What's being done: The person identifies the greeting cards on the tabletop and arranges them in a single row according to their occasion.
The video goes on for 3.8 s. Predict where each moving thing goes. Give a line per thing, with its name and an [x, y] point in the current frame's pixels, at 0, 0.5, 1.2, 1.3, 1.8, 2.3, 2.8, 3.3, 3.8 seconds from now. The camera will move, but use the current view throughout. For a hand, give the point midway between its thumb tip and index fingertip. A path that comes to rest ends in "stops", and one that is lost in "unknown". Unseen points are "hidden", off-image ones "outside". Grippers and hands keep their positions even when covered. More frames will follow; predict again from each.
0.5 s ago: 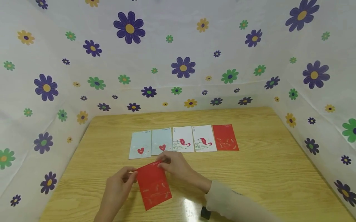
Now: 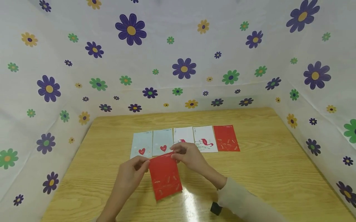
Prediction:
red greeting card: [165, 176] [176, 171] [195, 165] [198, 163] [210, 153] [218, 147] [224, 143] [229, 141] [234, 139]
left hand: [152, 161] [161, 155] [181, 148] [184, 147] [196, 138] [205, 132] [211, 127] [215, 124] [220, 123]
right hand: [171, 153] [182, 147] [201, 142] [204, 141] [217, 133] [226, 127] [232, 124] [237, 124] [241, 121]

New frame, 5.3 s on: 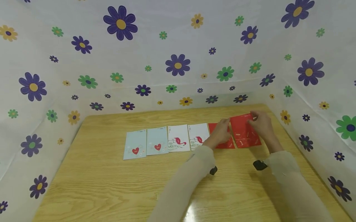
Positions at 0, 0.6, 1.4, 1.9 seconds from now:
left hand: [229, 125] [231, 129] [232, 129] [232, 132]
right hand: [248, 116] [248, 121] [246, 124] [244, 127]

